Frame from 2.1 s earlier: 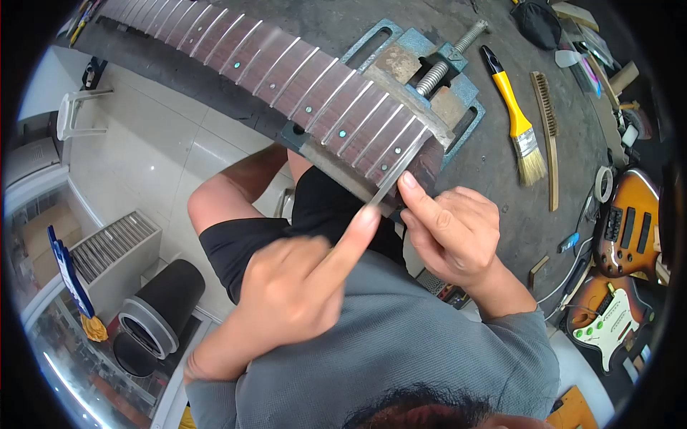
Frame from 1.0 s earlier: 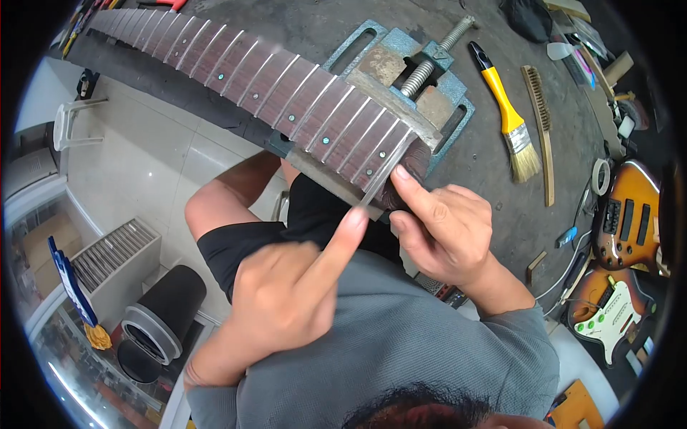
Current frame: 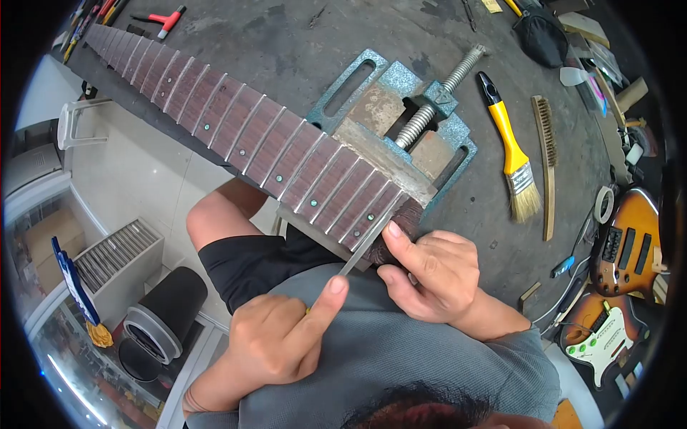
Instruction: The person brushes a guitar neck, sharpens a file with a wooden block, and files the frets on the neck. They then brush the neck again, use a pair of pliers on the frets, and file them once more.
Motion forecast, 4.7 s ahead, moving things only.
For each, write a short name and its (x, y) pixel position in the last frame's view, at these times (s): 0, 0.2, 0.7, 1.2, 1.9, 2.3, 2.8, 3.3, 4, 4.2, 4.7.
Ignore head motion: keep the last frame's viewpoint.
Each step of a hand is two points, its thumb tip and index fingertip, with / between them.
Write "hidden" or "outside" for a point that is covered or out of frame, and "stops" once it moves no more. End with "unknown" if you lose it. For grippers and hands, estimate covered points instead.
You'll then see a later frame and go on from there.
thin metal fret file: (365, 243) (392, 210) (368, 240) (401, 198) (393, 207) (371, 232) (302, 283) (229, 267) (200, 295) (180, 296) (165, 255)
narrow yellow paintbrush with black tip: (512, 150) (512, 150) (512, 150) (512, 150) (512, 150) (512, 150) (512, 150) (552, 185) (189, 250) (144, 320) (527, 147)
left hand: (305, 320)/(337, 276) (326, 291)/(368, 238) (309, 312)/(345, 268) (332, 280)/(375, 230) (326, 288)/(368, 241) (307, 303)/(341, 267) (280, 329)/(282, 311) (231, 320)/(211, 285) (187, 308)/(195, 269) (167, 300)/(172, 267) (169, 292)/(178, 253)
right hand: (380, 265)/(384, 222) (379, 264)/(383, 219) (382, 267)/(386, 221) (379, 264)/(385, 219) (379, 264)/(384, 220) (378, 262)/(384, 220) (454, 220)/(455, 202) (553, 171)/(554, 159) (156, 278)/(146, 263) (116, 347)/(102, 331) (513, 155)/(541, 145)

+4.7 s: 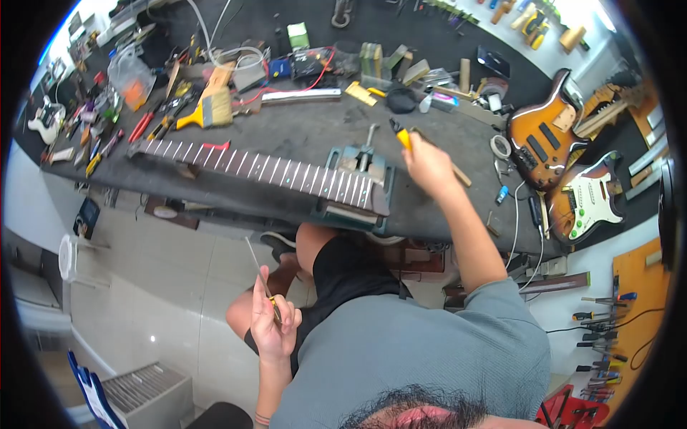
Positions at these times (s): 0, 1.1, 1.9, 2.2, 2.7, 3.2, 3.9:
thin metal fret file: (258, 266) outside outside hidden hidden hidden hidden
narrow yellow paintbrush with black tip: (411, 148) (402, 162) stops
left hand: (261, 295)/(265, 268) (306, 207)/(304, 194) (271, 232)/(267, 224) (104, 201)/(104, 178) outside/(336, 417) outside outside/(400, 420)
right hand: (404, 152)/(413, 141) (471, 1)/(471, 1) outside outside (502, 110)/(467, 87) (492, 190)/(455, 171) (578, 280)/(560, 273)

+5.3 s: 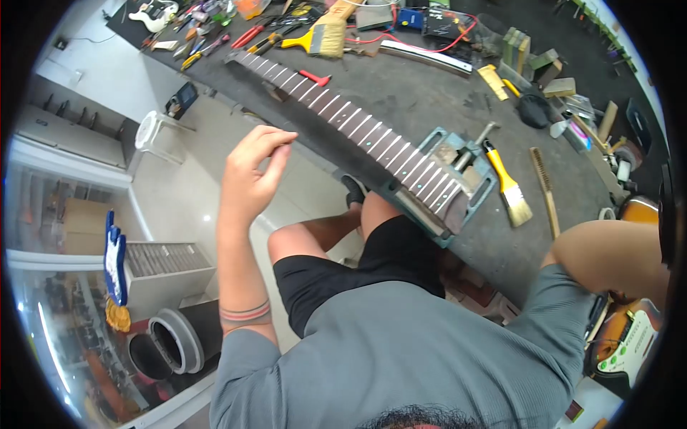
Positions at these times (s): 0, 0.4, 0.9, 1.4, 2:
left hand: (285, 147)/(292, 137) (307, 165)/(316, 156) (198, 124)/(198, 97) outside outside

